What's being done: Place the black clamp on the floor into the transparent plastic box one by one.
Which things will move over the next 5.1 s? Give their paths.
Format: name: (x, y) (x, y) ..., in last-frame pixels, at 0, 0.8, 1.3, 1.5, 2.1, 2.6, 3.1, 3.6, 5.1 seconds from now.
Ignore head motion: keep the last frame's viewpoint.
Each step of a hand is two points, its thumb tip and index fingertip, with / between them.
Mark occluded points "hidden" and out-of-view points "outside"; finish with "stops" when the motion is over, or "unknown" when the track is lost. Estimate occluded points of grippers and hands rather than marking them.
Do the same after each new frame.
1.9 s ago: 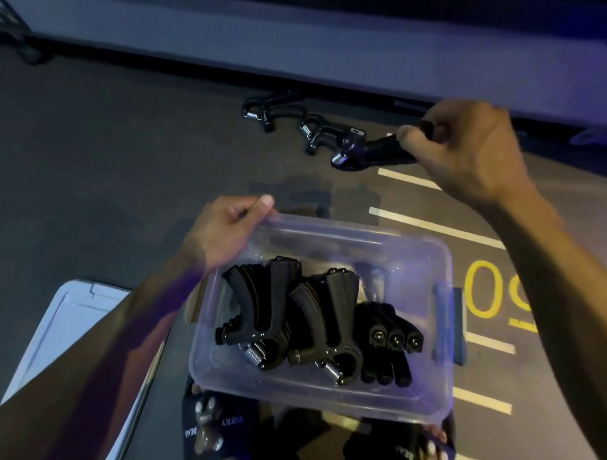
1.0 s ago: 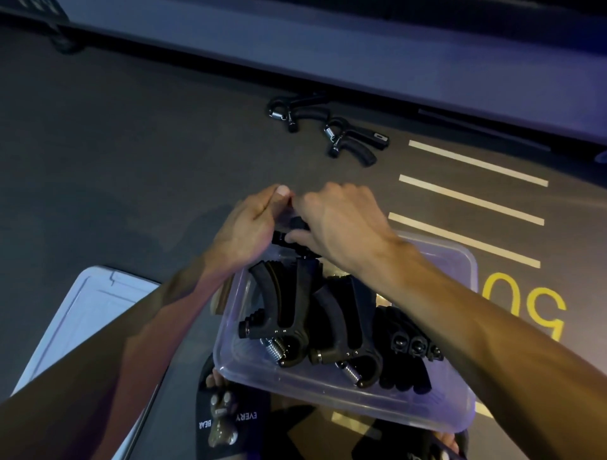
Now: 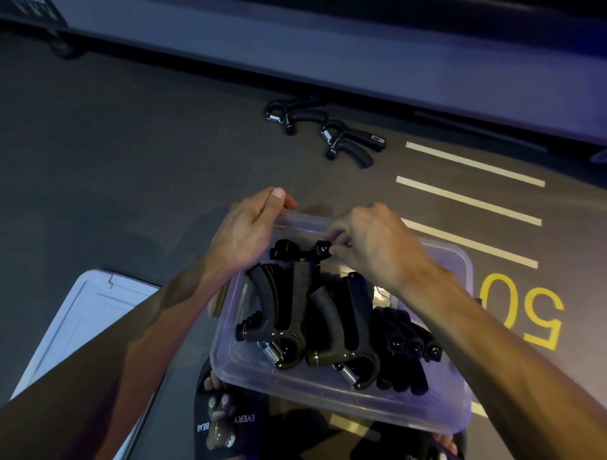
black hand-grip clamp: (349, 141) (349, 141) (349, 141) (349, 141) (348, 151) (388, 228) (347, 262) (341, 260) (355, 267)
left hand: (276, 189)/(291, 209) (276, 187)/(292, 208) (288, 198)/(295, 214) (288, 199)/(294, 214) (288, 199)/(291, 218) (290, 199)/(280, 221) (288, 198)/(275, 224) (289, 197)/(280, 222) (290, 197)/(281, 223)
right hand: (331, 245)/(328, 241) (320, 246)/(317, 238) (363, 174)/(358, 171) (358, 178)/(355, 161) (352, 146)/(352, 145) (398, 200)/(407, 188) (337, 252)/(352, 237) (333, 250)/(345, 238) (386, 265)/(380, 269)

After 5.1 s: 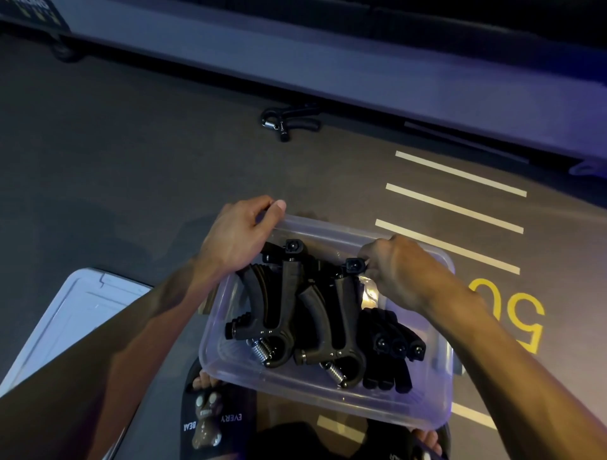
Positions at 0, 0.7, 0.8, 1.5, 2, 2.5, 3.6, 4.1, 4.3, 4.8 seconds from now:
black hand-grip clamp: (288, 121) (288, 121) (288, 121) (291, 115) (294, 155) (378, 188) (390, 296) (391, 301) (391, 305) (394, 308)
left hand: (281, 199)/(272, 224) (280, 202)/(285, 222) (287, 203)/(294, 218) (292, 155)/(291, 132) (284, 158)/(281, 158) (321, 180)/(326, 180) (354, 279)/(362, 276) (392, 294)/(395, 276) (395, 280)/(390, 280) (371, 277)/(376, 268)
right hand: (372, 266)/(367, 270) (369, 216)/(355, 220) (369, 190)/(352, 193) (349, 193)/(338, 188) (369, 187)/(359, 178) (433, 183)/(436, 154) (401, 306)/(419, 299) (394, 308)/(410, 292) (406, 300)/(410, 290) (398, 303)/(420, 305)

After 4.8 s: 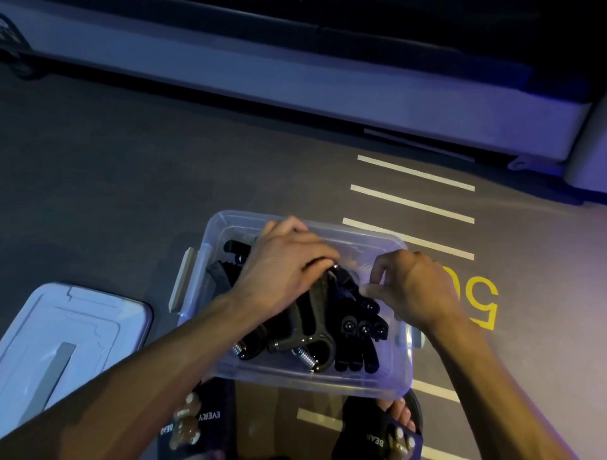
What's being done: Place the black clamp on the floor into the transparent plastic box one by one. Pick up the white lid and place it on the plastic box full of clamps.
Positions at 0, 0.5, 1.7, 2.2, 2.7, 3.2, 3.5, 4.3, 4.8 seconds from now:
black hand-grip clamp: (353, 287) (336, 225) (336, 225) (336, 225) hidden hidden hidden hidden hidden
white plastic lid: (49, 379) (49, 379) (40, 401) (60, 391) (261, 218) (315, 216) stops
left hand: (333, 263)/(337, 255) (267, 387)/(273, 318) (80, 377)/(57, 364) (74, 367)/(58, 374) (248, 223)/(254, 200) (228, 200)/(215, 180) (233, 193)/(226, 187) (237, 192)/(211, 209) (231, 188)/(212, 209)
right hand: (360, 287)/(380, 287) (397, 265)/(385, 249) (226, 280)/(219, 273) (247, 286)/(237, 276) (394, 182)/(381, 182) (413, 211)/(414, 204) (405, 210)/(408, 217) (392, 211)/(413, 234) (395, 210)/(419, 219)

